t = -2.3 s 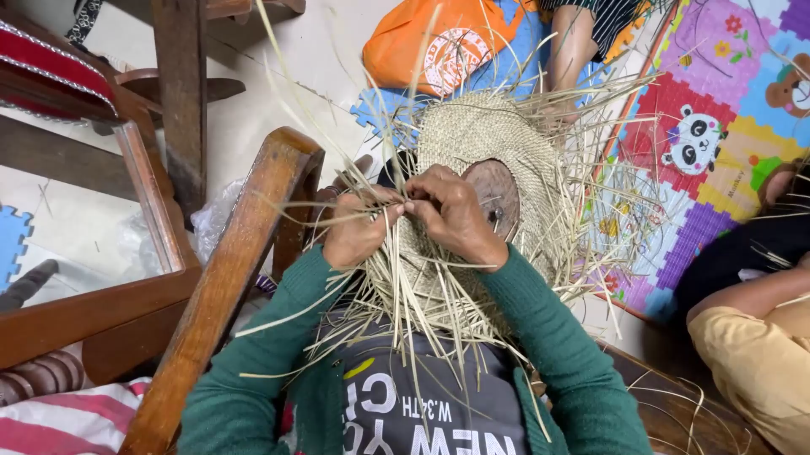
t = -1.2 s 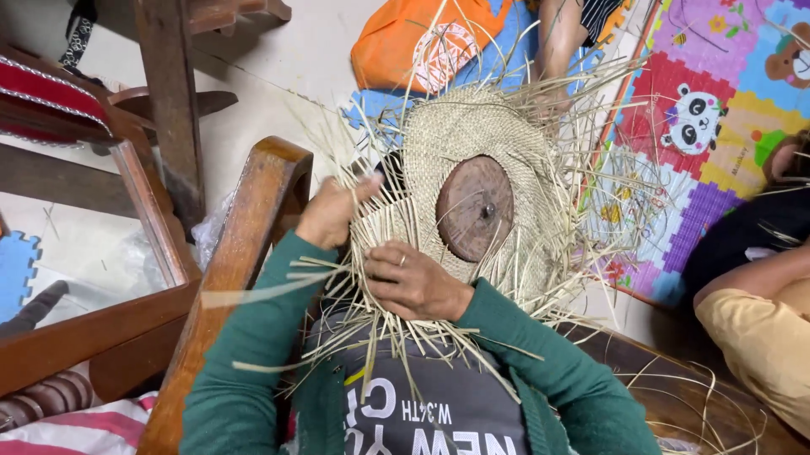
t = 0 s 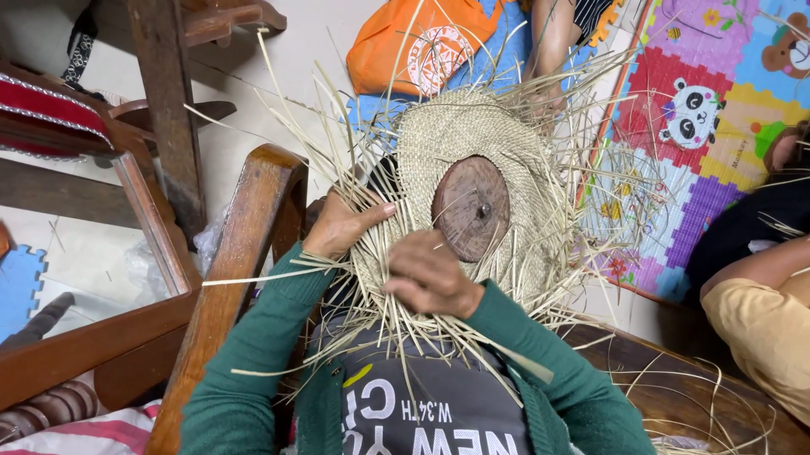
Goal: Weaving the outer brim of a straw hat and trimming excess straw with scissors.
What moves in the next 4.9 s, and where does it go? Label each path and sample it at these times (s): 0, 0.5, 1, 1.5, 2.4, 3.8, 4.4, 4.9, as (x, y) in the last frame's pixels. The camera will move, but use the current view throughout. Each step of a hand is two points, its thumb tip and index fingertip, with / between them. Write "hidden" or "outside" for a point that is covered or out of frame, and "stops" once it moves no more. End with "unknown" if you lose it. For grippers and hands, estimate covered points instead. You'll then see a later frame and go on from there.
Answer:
partly woven straw hat on a wooden form: (462, 206) (467, 212) (466, 230) (468, 254) (470, 235) (465, 219) stops
left hand: (397, 202)/(383, 202) (392, 212)/(385, 203) (393, 246)/(387, 243) (407, 255)/(409, 231) (407, 242)/(387, 226) (400, 224)/(370, 256) (397, 209)/(391, 199) (386, 236)/(387, 224)
right hand: (382, 284)/(383, 269) (476, 202)/(483, 196) (477, 219)/(480, 220) (433, 228)/(427, 222) (300, 368)/(283, 380) (389, 215)/(386, 210) (407, 209)/(402, 203) (393, 232)/(392, 204)

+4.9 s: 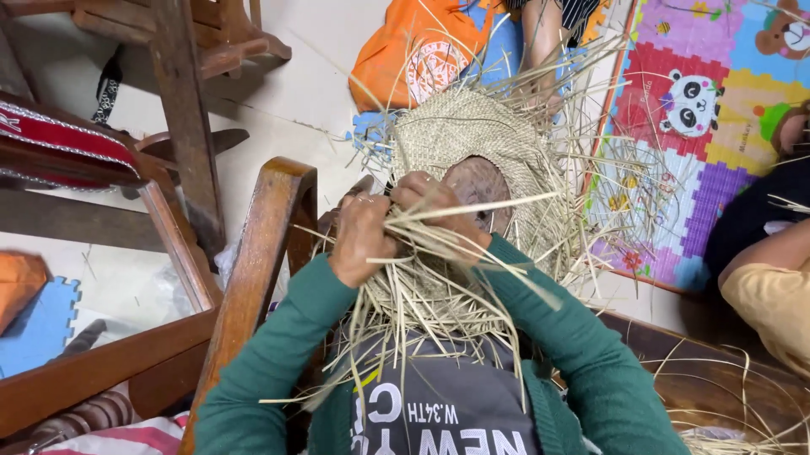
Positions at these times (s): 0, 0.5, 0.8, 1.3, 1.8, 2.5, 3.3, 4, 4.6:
partly woven straw hat on a wooden form: (461, 209) (463, 208) (465, 208) (457, 207) (457, 209) (449, 203) (439, 207) (443, 205) (449, 206)
left hand: (386, 234)/(385, 223) (391, 217)/(396, 208) (397, 223)/(400, 211) (338, 162)/(337, 163) (369, 228)/(351, 250) (345, 239)/(349, 238) (347, 243)/(355, 238) (355, 235)/(363, 239) (356, 234)/(360, 242)
right hand: (389, 227)/(388, 202) (415, 237)/(413, 220) (402, 231)/(403, 211) (397, 321)/(382, 282) (394, 219)/(367, 205) (393, 228)/(369, 197) (365, 261)/(352, 244) (360, 268)/(352, 249) (364, 255)/(363, 241)

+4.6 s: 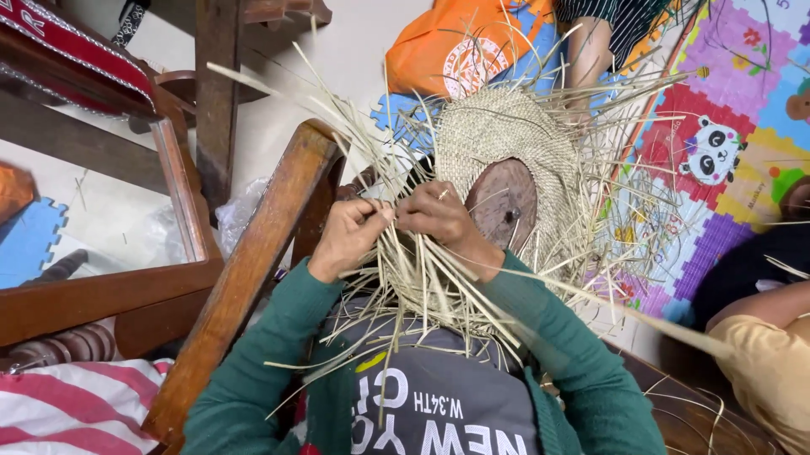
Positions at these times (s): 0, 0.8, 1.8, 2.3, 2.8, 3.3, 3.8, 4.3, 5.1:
left hand: (387, 217)/(389, 226) (392, 220)/(394, 226) (392, 225)/(401, 221) (401, 214)/(401, 226) (393, 217)/(397, 220) (396, 217)/(405, 216) (402, 214)/(404, 220) (401, 211)/(401, 227) (399, 217)/(400, 220)
right hand: (396, 239)/(395, 225) (391, 223)/(392, 205) (399, 223)/(401, 211) (404, 238)/(405, 223) (404, 209)/(400, 203) (405, 207)/(411, 209) (412, 207)/(412, 205) (434, 251)/(405, 220) (428, 235)/(414, 224)

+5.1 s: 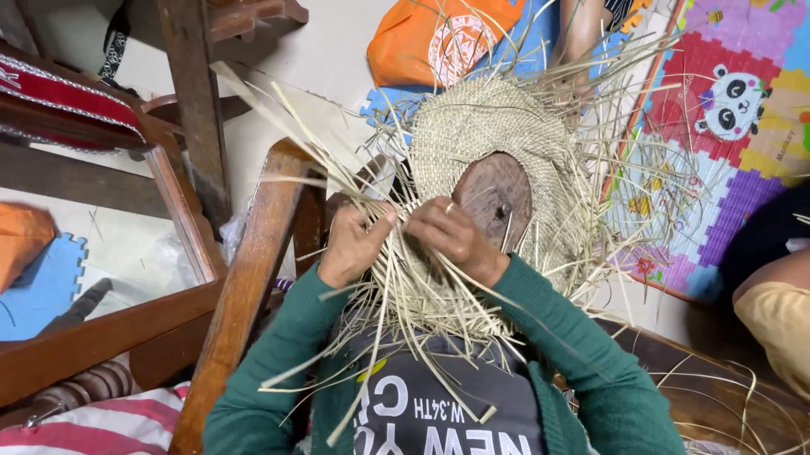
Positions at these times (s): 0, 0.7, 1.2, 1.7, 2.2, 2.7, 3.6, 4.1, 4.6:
left hand: (390, 220)/(392, 221) (392, 212)/(394, 216) (403, 207)/(403, 210) (404, 204)/(393, 214) (399, 204)/(408, 194) (413, 216)/(412, 187) (421, 214)/(392, 221) (430, 210)/(397, 219) (409, 200)/(396, 214)
right hand: (418, 237)/(405, 225) (403, 223)/(398, 218) (398, 200)/(393, 187) (414, 229)/(407, 234) (390, 304)/(385, 291) (447, 192)/(435, 184) (418, 201)/(420, 201) (439, 196)/(429, 198) (390, 249)/(385, 257)

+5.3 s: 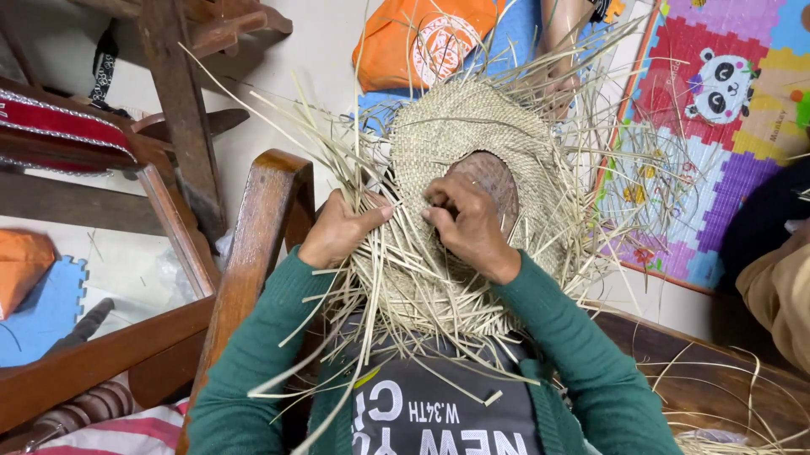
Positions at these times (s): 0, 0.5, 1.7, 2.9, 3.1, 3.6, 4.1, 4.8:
left hand: (392, 212)/(369, 208) (392, 216)/(372, 237) (391, 209)/(387, 217) (389, 205)/(387, 200) (390, 202)/(388, 204) (364, 220)/(360, 227) (351, 234)/(350, 231) (344, 244)/(352, 237)
right hand: (426, 210)/(427, 196) (393, 166)/(401, 167) (400, 181)/(407, 191) (404, 201)/(405, 196) (416, 216)/(411, 217) (423, 257)/(412, 275) (408, 211)/(364, 189) (358, 246)/(343, 231)

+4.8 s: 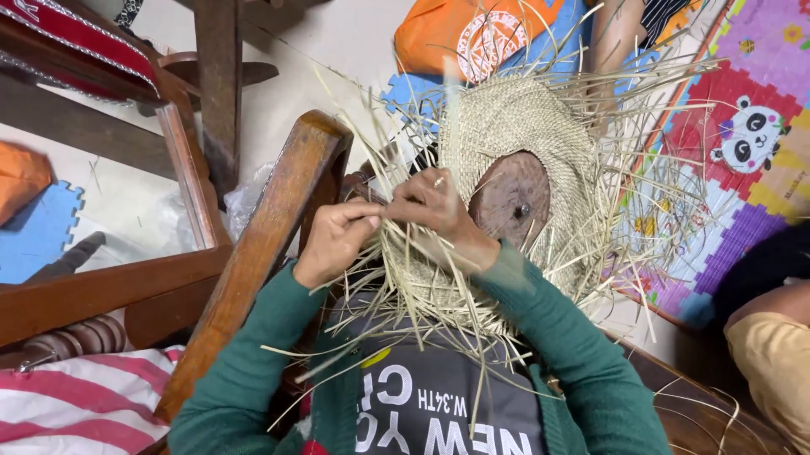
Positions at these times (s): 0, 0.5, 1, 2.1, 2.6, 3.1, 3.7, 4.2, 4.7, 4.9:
left hand: (377, 223)/(387, 218) (381, 219)/(391, 217) (379, 226)/(394, 228) (386, 205)/(387, 210) (389, 214)/(393, 215) (391, 209)/(393, 204) (376, 204)/(388, 200) (391, 204)/(398, 199) (394, 203)/(403, 207) (399, 204)/(402, 211)
right hand: (396, 228)/(380, 210) (392, 236)/(387, 234) (389, 218)/(387, 214) (405, 215)/(406, 195) (451, 269)/(393, 217) (399, 205)/(402, 200) (413, 234)/(397, 202) (398, 196)/(406, 197) (419, 237)/(408, 219) (393, 199)/(399, 188)

